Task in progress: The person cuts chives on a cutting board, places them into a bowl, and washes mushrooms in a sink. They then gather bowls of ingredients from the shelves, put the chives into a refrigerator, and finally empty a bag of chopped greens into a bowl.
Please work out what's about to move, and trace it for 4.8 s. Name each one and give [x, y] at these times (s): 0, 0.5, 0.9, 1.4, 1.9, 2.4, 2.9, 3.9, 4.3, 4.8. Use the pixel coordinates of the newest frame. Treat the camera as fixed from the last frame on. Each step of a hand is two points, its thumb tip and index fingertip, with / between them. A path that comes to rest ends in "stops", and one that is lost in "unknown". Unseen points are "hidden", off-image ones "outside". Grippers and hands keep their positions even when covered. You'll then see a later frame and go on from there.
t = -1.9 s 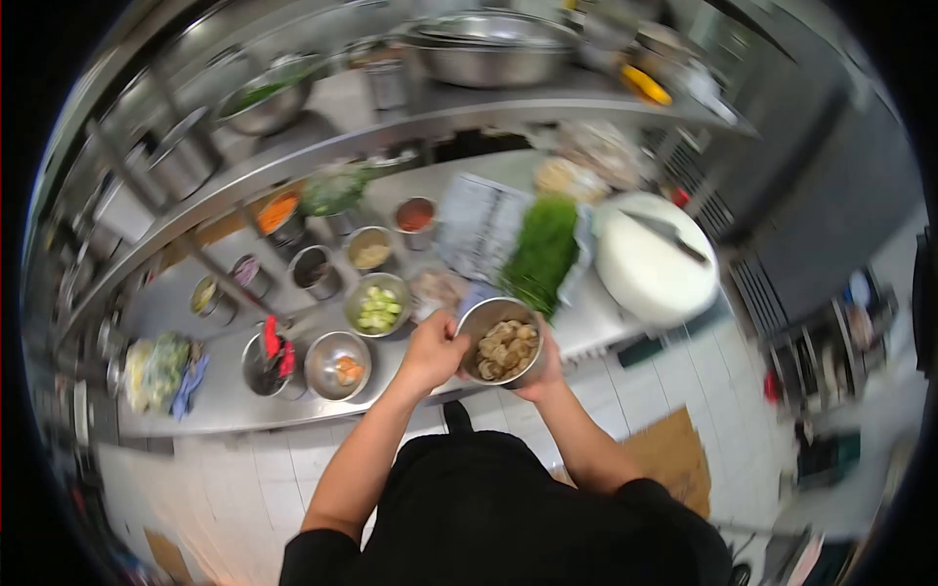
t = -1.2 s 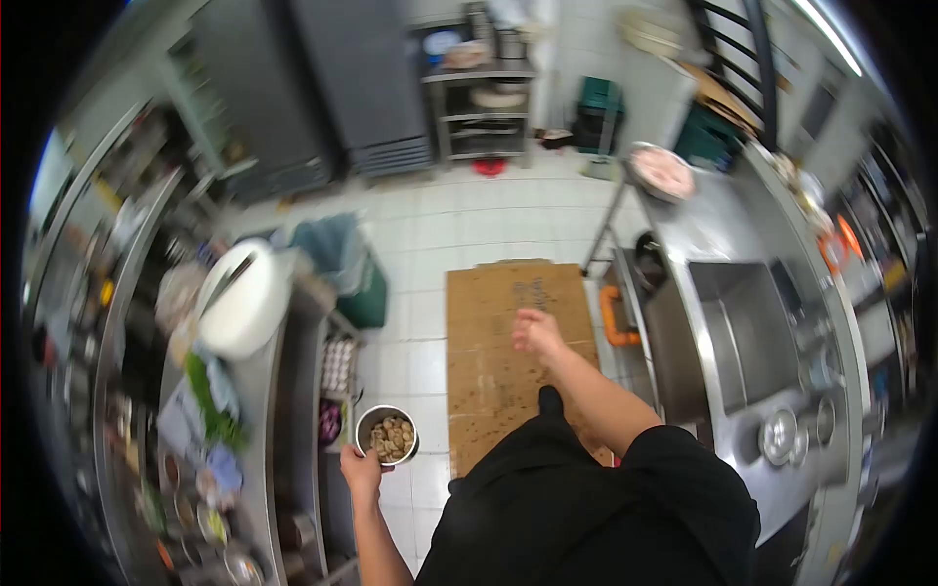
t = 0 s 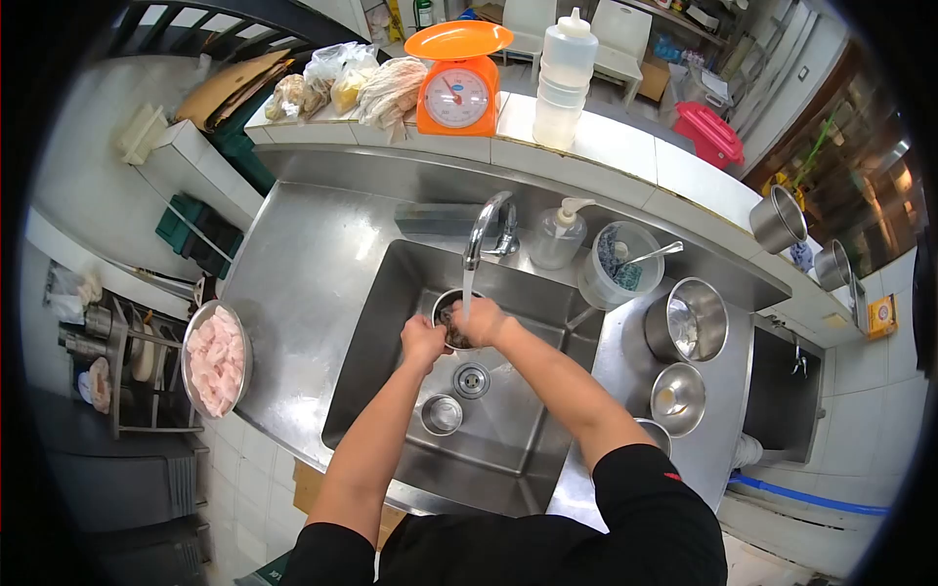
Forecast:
steel cup of pale mushrooms: [459, 318] [466, 313] [459, 321] [449, 320] [418, 350] [386, 377] [411, 384] [441, 356] [345, 521] outside
left hand: [443, 325]/[433, 329] [445, 318]/[435, 320] [442, 325]/[433, 324] [455, 320]/[458, 304] [418, 341]/[419, 337] [420, 384]/[388, 363] [382, 360]/[359, 331] [436, 361]/[435, 340] [358, 515]/[344, 484] outside
right hand: [460, 339]/[451, 322] [461, 329]/[457, 321] [486, 316]/[504, 294] [447, 336]/[472, 290] [397, 352]/[401, 326] [372, 375]/[364, 332] [437, 371]/[440, 350] [480, 244]/[478, 234] [486, 299]/[493, 288] outside

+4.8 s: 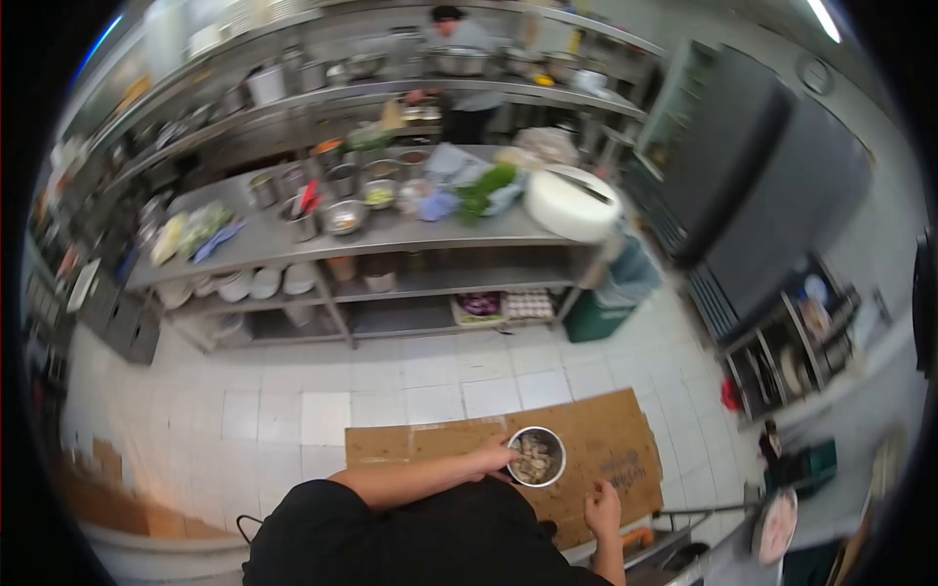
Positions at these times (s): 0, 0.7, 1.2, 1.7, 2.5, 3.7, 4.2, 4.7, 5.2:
steel cup of pale mushrooms: [535, 457] [265, 268] [264, 230] stops
steel cup of dark mushrooms: [343, 179] [343, 179] [341, 172] [346, 180] [626, 496] outside outside outside outside
left hand: [518, 455]/[523, 437] [261, 274]/[264, 274] [255, 234]/[256, 243] [316, 294]/[320, 299] [654, 443]/[657, 456] outside outside outside/[741, 565] outside
right hand: [589, 493]/[598, 478] [379, 238]/[379, 230] [339, 167]/[347, 176] [356, 171]/[358, 178] [646, 513]/[636, 523] outside outside outside outside

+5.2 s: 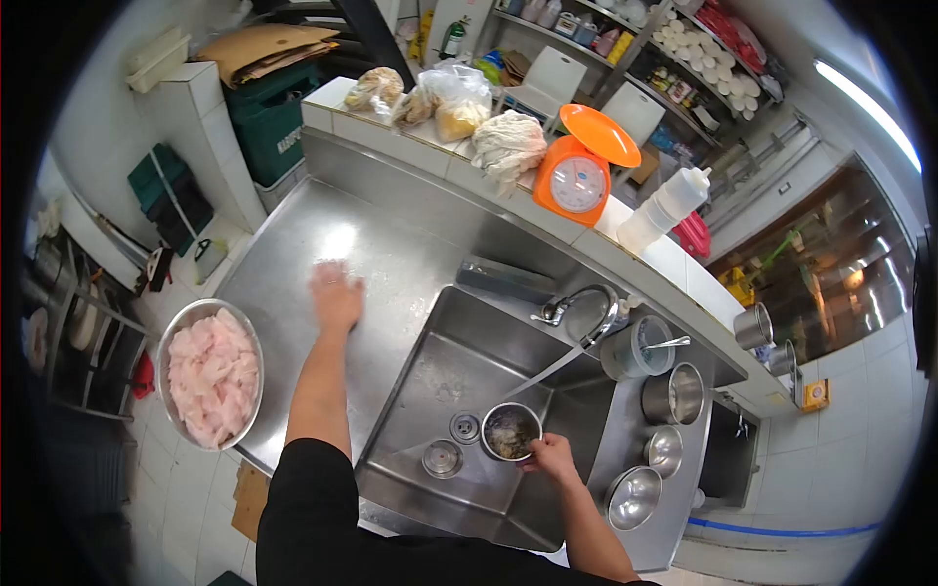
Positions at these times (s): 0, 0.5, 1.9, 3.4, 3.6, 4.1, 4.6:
steel cup of dark mushrooms: [510, 432] [523, 373] [528, 425] outside outside outside hidden
left hand: [359, 275]/[334, 257] [531, 376]/[532, 359] [531, 315]/[525, 320] outside outside outside unknown
right hand: [530, 439]/[527, 443] [541, 379]/[550, 381] [548, 435]/[546, 436] outside outside outside unknown

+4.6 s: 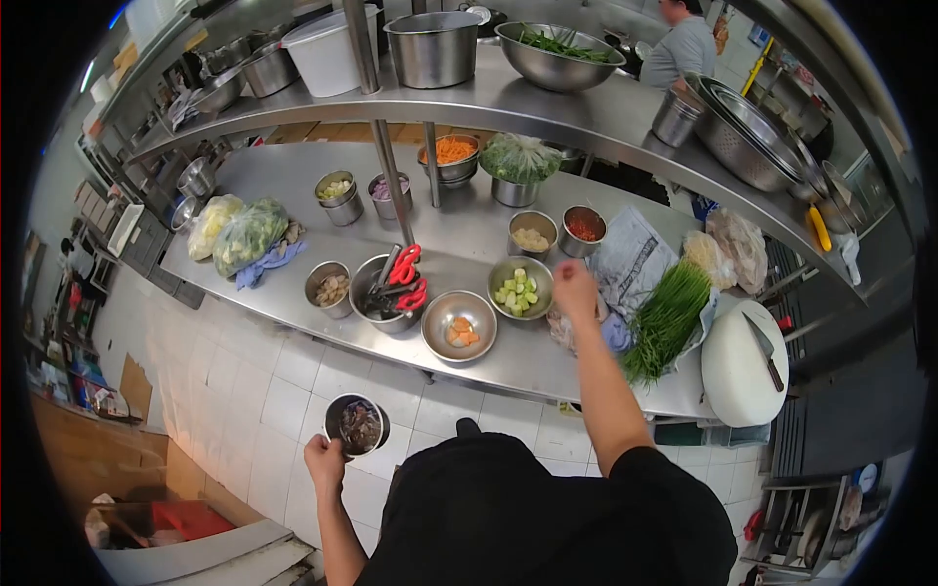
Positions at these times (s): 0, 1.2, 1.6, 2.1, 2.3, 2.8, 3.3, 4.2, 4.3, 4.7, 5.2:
steel cup of pale mushrooms: [330, 289] [334, 284] [305, 281] [170, 291] [135, 312] [112, 329] [109, 273] [127, 194] [131, 191] hidden hidden
steel cup of dark mushrooms: [356, 425] [309, 330] [275, 322] [155, 324] [132, 333] [109, 342] [104, 286] [119, 207] [122, 203] [135, 198] hidden
steel cup of minced garlic: [532, 234] [427, 335] [293, 355] [158, 252] [145, 259] [134, 273] [137, 240] [151, 199] [153, 198] [154, 195] [164, 178]
steel cup of chopped red chilies: [582, 231] [486, 273] [351, 285] [162, 219] [139, 235] [134, 253] [143, 222] [162, 182] [164, 181] [167, 179] [176, 166]
left hand: [336, 438]/[331, 448] [298, 311]/[313, 295] [271, 301]/[279, 294] [153, 312]/[156, 304] [128, 327]/[129, 320] [105, 339]/[107, 335] [102, 281]/[104, 277] [118, 201]/[120, 198] [122, 197]/[124, 193] [134, 188]/[137, 184] [136, 187]/[139, 183]
right hand: [558, 266]/[562, 266] [453, 309]/[455, 301] [314, 325]/[316, 320] [162, 235]/[162, 233] [145, 246]/[146, 244] [135, 261]/[137, 259] [142, 230]/[144, 228] [157, 190]/[159, 188] [159, 189]/[161, 187] [161, 187]/[162, 186] [171, 173]/[173, 171]

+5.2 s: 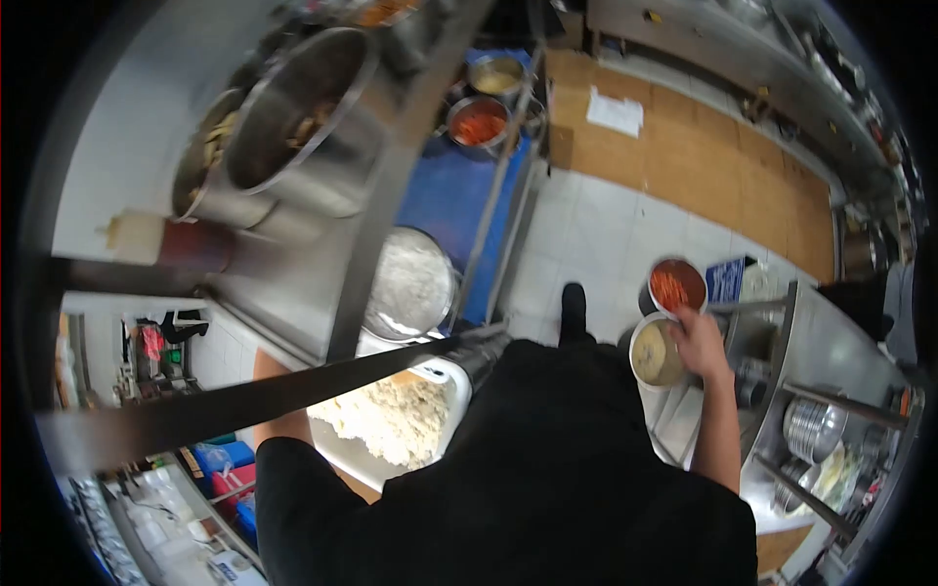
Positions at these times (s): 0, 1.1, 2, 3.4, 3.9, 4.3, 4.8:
steel cup of pale mushrooms: hidden [366, 213] hidden [382, 173] stops
steel cup of dark mushrooms: hidden [339, 283] hidden [337, 274] [345, 263] [351, 254] [357, 228]
steel cup of minced garlic: [658, 350] [545, 253] [456, 177] [468, 164] stops
steel cup of chopped red chilies: [674, 289] [519, 168] [422, 142] [426, 162] stops
steel bowl of red and green pepper pieces: hidden [389, 169] [389, 169] hidden hidden hidden [375, 142]
left hand: [314, 266]/[316, 248] [315, 285]/[309, 278] [314, 298]/[312, 303] [310, 308]/[313, 310] [315, 297]/[318, 297] [319, 295]/[323, 298] [335, 349]/[335, 354]
right hand: [672, 325]/[675, 316] [544, 213]/[534, 207] [442, 158]/[433, 162] [370, 125]/[372, 125] [333, 195]/[330, 188] [372, 140]/[373, 137] [377, 134]/[383, 136]

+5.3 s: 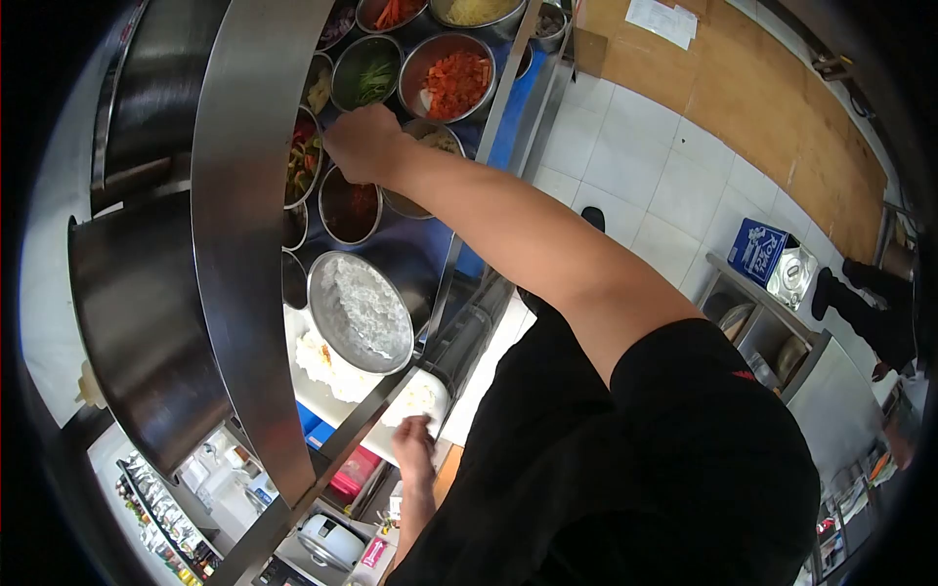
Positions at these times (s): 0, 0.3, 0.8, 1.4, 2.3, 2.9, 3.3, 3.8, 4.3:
steel cup of chopped red chilies: [350, 202] [344, 182] [360, 148] [331, 203] hidden hidden hidden hidden hidden
left hand: [419, 410]/[426, 416] [351, 276]/[373, 279] [281, 176]/[290, 176] [615, 380]/[619, 344] [616, 533]/[629, 527] [634, 568]/[640, 563] [679, 563]/[682, 558] [715, 576]/[718, 572] [745, 513]/[746, 507]
right hand: [353, 161]/[351, 150] [350, 144]/[346, 141] [369, 142]/[369, 126] [688, 349]/[692, 343] [608, 503]/[598, 500] [577, 531]/[572, 529] [634, 546]/[632, 541] [632, 537]/[629, 534] [698, 556]/[698, 554]

